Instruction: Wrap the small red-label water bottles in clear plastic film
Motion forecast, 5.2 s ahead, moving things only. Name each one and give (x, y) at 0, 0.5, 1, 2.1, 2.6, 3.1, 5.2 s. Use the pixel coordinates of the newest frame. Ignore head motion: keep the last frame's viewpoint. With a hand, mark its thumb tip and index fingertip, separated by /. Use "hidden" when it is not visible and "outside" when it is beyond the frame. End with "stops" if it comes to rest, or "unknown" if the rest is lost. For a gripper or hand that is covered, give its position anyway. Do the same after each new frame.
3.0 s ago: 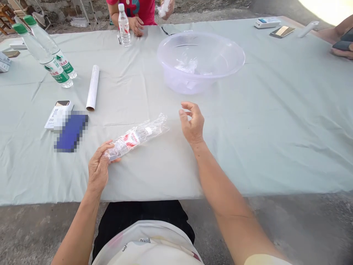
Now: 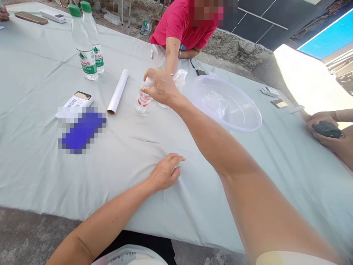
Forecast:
small red-label water bottle: (145, 96) (143, 117) stops
clear plastic film sheet: hidden hidden (237, 93) (208, 174) (226, 178) (209, 176) (197, 185)
left hand: (178, 167)/(186, 161) (178, 166)/(185, 166) (181, 166)/(185, 164) (170, 153)/(162, 151) (160, 145)/(156, 143) (146, 149)/(148, 143) (154, 190)/(155, 177)
right hand: (144, 89)/(144, 82) (184, 72)/(183, 80) (234, 92)/(226, 93) (191, 154)/(185, 147) (209, 157)/(202, 149) (206, 160)/(201, 152) (151, 155)/(158, 136)

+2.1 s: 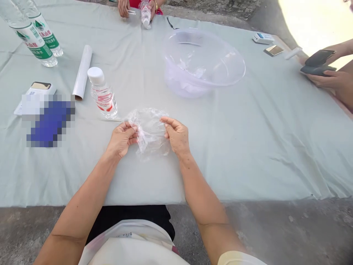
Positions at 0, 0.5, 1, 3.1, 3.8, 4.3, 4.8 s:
clear plastic film sheet: (148, 132) (165, 131) (159, 136) (159, 150) (145, 152) (134, 154) (119, 152)
left hand: (140, 127)/(134, 127) (127, 121)/(123, 121) (119, 130)/(120, 124) (133, 166)/(133, 154) unknown
right hand: (165, 125)/(160, 119) (186, 124)/(179, 118) (184, 128)/(179, 121) (126, 135)/(132, 115) unknown

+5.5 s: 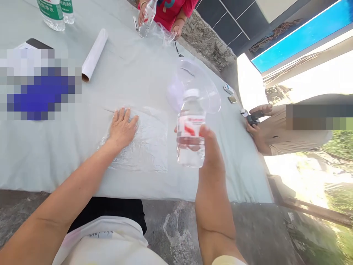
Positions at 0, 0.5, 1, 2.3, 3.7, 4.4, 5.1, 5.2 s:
small red-label water bottle: (191, 130) (160, 137) (160, 136) (160, 136) (157, 137) (147, 128) (145, 131) (142, 132)
clear plastic film sheet: (138, 140) (138, 140) (138, 140) (155, 140) (142, 138) (121, 138) (120, 139) (116, 139)
left hand: (135, 126)/(137, 118) (135, 124)/(136, 116) (126, 108)/(127, 101) (159, 107)/(160, 107) (151, 99)/(153, 96) (147, 108)/(153, 110) (137, 112)/(144, 111) (134, 107)/(140, 104)
right hand: (196, 121)/(178, 124) (157, 130)/(162, 136) (166, 149)/(167, 150) (167, 151)/(166, 149) (162, 135)/(165, 126) (133, 134)/(149, 121) (142, 138)/(151, 126) (137, 138)/(148, 125)

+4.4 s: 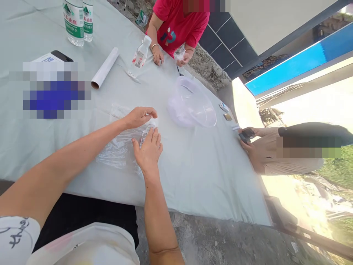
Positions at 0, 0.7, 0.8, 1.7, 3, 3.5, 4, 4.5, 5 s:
small red-label water bottle: (148, 135) (145, 137) (143, 137) (132, 138) (137, 141) (138, 149) (134, 135) (145, 126) (162, 135)
clear plastic film sheet: (124, 140) (124, 140) (121, 140) (116, 140) (117, 137) (135, 143) (134, 134) (146, 126) (163, 135)
left hand: (150, 116)/(155, 118) (140, 119)/(146, 119) (137, 114)/(143, 112) (136, 114)/(135, 117) (135, 159)/(135, 148) (119, 139)/(120, 137) (126, 118)/(120, 120) (139, 130)/(142, 122) (154, 133)/(151, 119)
right hand: (135, 139)/(150, 129) (143, 143)/(152, 133) (138, 143)/(149, 131) (122, 146)/(134, 131) (133, 111)/(135, 123) (157, 163)/(153, 153) (149, 149)/(150, 139) (158, 136)/(159, 129) (188, 142)/(181, 135)

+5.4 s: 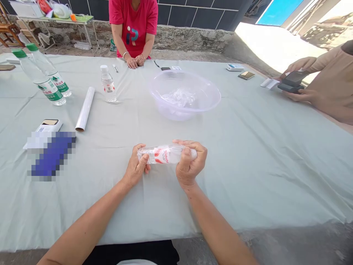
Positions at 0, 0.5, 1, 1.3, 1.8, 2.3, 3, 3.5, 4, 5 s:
small red-label water bottle: (165, 155) (134, 104) (129, 96) (131, 93) stops
clear plastic film sheet: (165, 155) (128, 103) (124, 95) (138, 67) stops
clear plastic film sheet: hidden hidden hidden hidden hidden (188, 91) (135, 144) (152, 151) (145, 150) (138, 144)
left hand: (147, 152)/(146, 147) (144, 152)/(133, 134) (145, 156)/(145, 140) (145, 156)/(147, 142) (144, 156)/(146, 142) (144, 155)/(147, 145) (125, 140)/(129, 143) (136, 143)/(137, 156) (128, 138)/(130, 148) (103, 131)/(107, 137)
right hand: (187, 147)/(185, 147) (131, 87)/(134, 89) (125, 84)/(127, 80) (125, 92)/(126, 79) (159, 77)/(159, 75) (180, 73)/(180, 74) (145, 147)/(141, 147) (150, 141)/(146, 144) (151, 142)/(150, 144) (167, 140)/(170, 139)

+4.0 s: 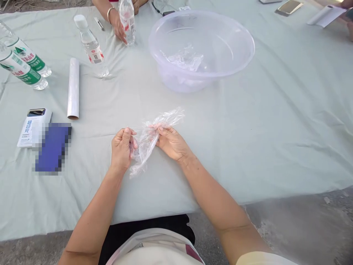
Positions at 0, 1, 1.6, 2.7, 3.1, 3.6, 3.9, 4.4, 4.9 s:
clear plastic film sheet: (152, 138) (143, 131) (138, 129) (147, 125) (142, 135) (150, 154) (146, 163) (146, 145) (137, 146)
left hand: (129, 126)/(134, 136) (97, 120)/(103, 126) (100, 123)/(104, 128) (128, 145)/(117, 116) (117, 157)/(106, 131) (112, 178)/(100, 153) (79, 186)/(54, 162) (117, 124)/(120, 122) (110, 132)/(116, 127)
right hand: (158, 127)/(157, 128) (177, 121)/(180, 118) (178, 118)/(173, 110) (178, 125)/(176, 113) (176, 123)/(178, 113) (108, 168)/(104, 149) (112, 166)/(107, 142) (110, 166)/(108, 141) (128, 155)/(123, 135)

